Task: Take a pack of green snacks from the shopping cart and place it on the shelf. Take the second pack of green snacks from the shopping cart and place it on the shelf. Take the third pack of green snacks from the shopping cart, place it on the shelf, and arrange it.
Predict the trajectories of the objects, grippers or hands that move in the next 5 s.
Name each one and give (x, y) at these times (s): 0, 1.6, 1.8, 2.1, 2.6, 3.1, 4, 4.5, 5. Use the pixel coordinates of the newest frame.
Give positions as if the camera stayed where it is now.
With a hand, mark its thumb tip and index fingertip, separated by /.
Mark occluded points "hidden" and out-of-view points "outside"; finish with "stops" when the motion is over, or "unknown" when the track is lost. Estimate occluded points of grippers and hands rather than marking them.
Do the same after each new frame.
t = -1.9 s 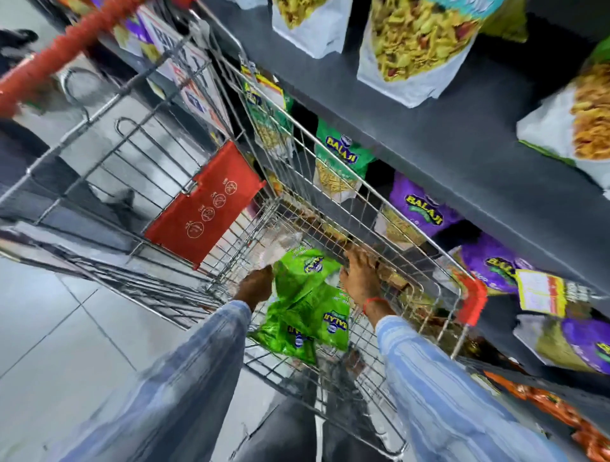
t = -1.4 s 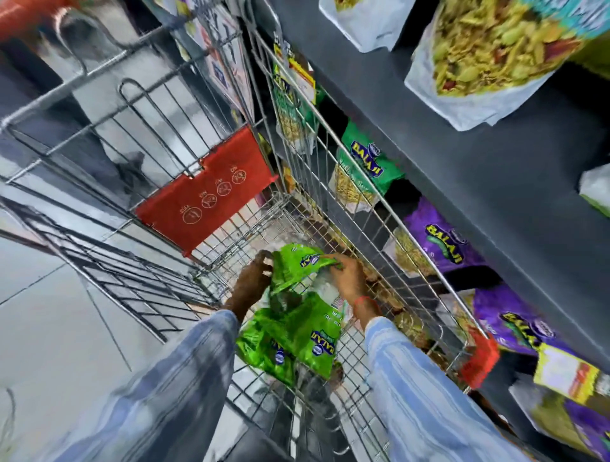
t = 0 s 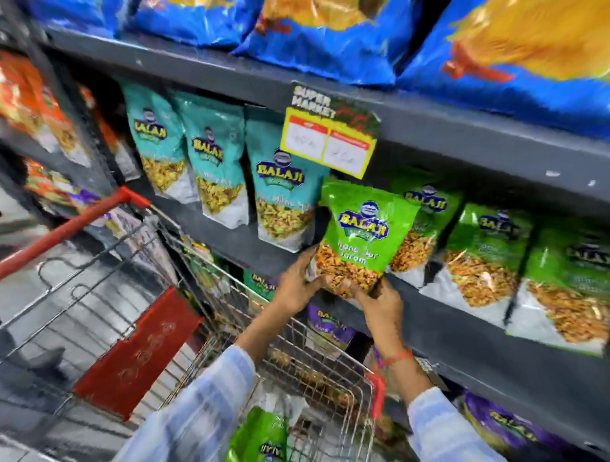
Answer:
green Balaji snack pack: (265, 431) hidden (286, 396) (293, 383) (304, 320) (440, 266) (424, 270) stops
green Balaji snack pack: (234, 448) (234, 448) (234, 448) (234, 448) (234, 448) (234, 448) (234, 448) (242, 436) (251, 423)

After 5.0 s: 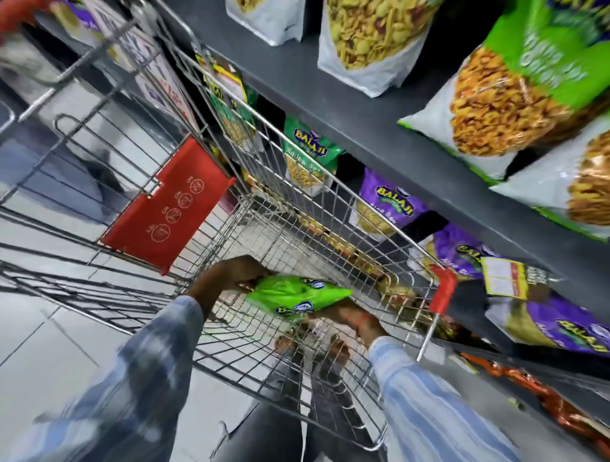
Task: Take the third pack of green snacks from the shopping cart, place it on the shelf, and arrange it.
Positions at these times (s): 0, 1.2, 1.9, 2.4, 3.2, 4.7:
green Balaji snack pack: (570, 181) (570, 181) (570, 181) (570, 181) (570, 181) outside
green Balaji snack pack: (295, 296) outside outside outside outside outside
left hand: (271, 274)/(268, 280) outside outside outside outside outside
right hand: (323, 310)/(326, 312) outside outside outside outside outside

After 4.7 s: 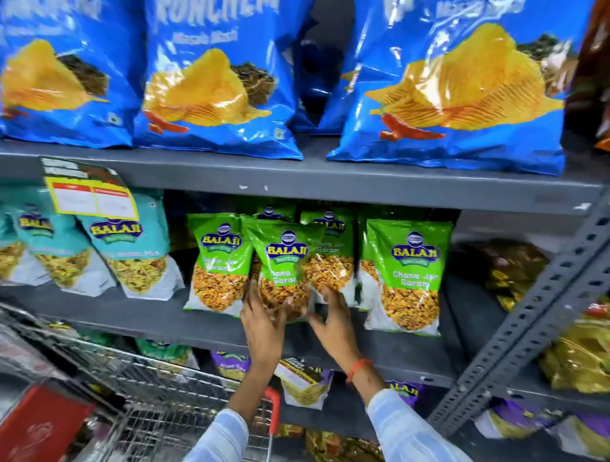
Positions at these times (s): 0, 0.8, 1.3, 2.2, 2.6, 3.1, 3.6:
green Balaji snack pack: (221, 264) (221, 264) (221, 264) (221, 264) (222, 260) (242, 268) (244, 266)
green Balaji snack pack: (284, 269) (319, 279) (319, 284) (319, 273) stops
left hand: (284, 298)/(254, 280) (291, 229)/(292, 231) (347, 241)/(347, 233) (261, 289)/(226, 270) (225, 288)/(207, 277) (204, 237)/(210, 235) (218, 241)/(216, 241)
right hand: (301, 313)/(314, 287) (326, 331)/(338, 301) (321, 329)/(335, 299) (294, 317)/(307, 300) (216, 312)/(238, 291) (247, 312)/(260, 293) (243, 309)/(261, 288)

